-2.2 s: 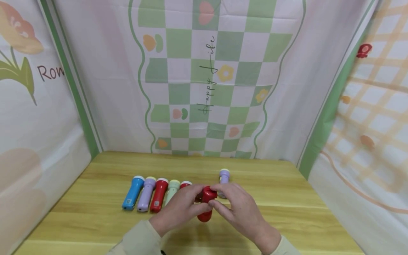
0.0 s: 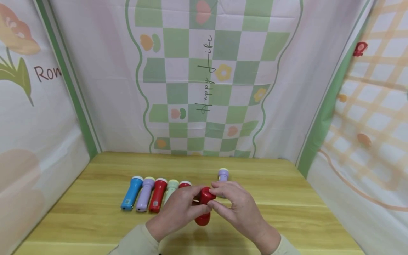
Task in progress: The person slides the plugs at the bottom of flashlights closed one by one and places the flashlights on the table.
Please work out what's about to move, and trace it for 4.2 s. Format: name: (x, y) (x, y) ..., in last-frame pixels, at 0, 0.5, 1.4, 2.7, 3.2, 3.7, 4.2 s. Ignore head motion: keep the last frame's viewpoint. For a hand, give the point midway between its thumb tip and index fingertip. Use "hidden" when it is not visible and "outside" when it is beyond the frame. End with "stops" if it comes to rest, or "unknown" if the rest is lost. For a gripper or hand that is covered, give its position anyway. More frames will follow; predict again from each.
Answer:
all-red flashlight: (204, 205) (204, 206) (205, 205) (204, 204) (204, 202) (205, 196) (202, 195)
right hand: (216, 198) (216, 198) (216, 197) (214, 199) (213, 198) (214, 194) (221, 189)

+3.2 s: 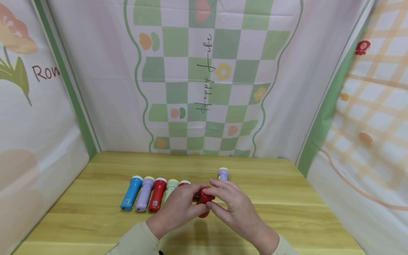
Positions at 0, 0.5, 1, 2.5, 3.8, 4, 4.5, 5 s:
all-red flashlight: (204, 202) (204, 196) (202, 195) (202, 200) (199, 198) stops
left hand: (220, 199) (219, 197) (216, 195) (216, 205) (210, 213) (212, 214) (207, 210) (207, 208)
right hand: (213, 198) (213, 194) (220, 189) stops

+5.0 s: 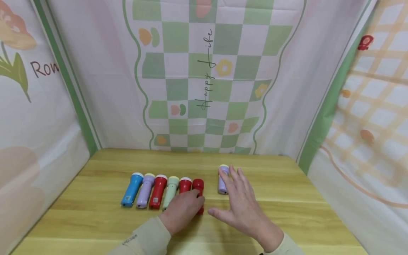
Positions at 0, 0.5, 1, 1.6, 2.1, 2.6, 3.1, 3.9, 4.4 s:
left hand: (208, 205) (208, 206) (214, 203) (218, 193) (224, 193) (231, 191) (232, 189) (232, 192) (230, 192)
right hand: (222, 188) (223, 188) (223, 187) (227, 190) (229, 193) stops

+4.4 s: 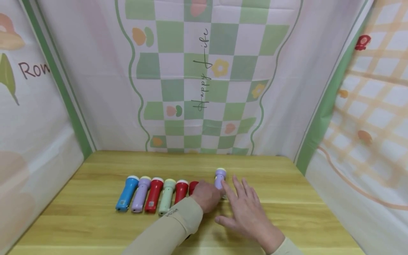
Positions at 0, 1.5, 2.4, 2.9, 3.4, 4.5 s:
lavender flashlight: (220, 183) (218, 189) (220, 192) (220, 193) (217, 200) (211, 207)
left hand: (228, 194) (232, 192) (235, 193) (237, 193) (233, 196) (227, 197)

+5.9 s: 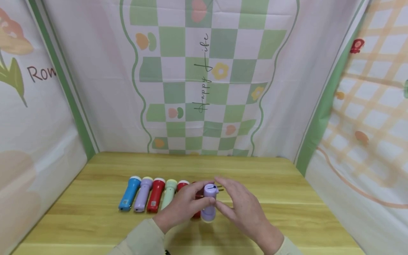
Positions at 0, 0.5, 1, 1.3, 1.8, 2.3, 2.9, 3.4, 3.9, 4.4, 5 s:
right hand: (221, 190) (222, 194) (222, 195) (222, 196) (221, 197) (221, 198) (219, 197) stops

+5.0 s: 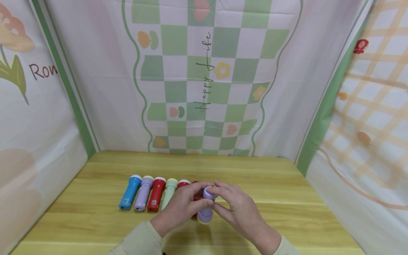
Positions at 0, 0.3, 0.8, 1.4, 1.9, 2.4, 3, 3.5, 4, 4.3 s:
lavender flashlight: (207, 204) (206, 203) (207, 203) (207, 203) (209, 202) (212, 195) (213, 195) (215, 201) (213, 198) (211, 199)
left hand: (223, 194) (223, 193) (223, 192) (224, 192) (224, 192) (225, 191) (227, 194) (229, 202) (231, 207) (228, 213)
right hand: (218, 199) (218, 198) (217, 197) (218, 198) (219, 193) (224, 191) (228, 191) (230, 194) stops

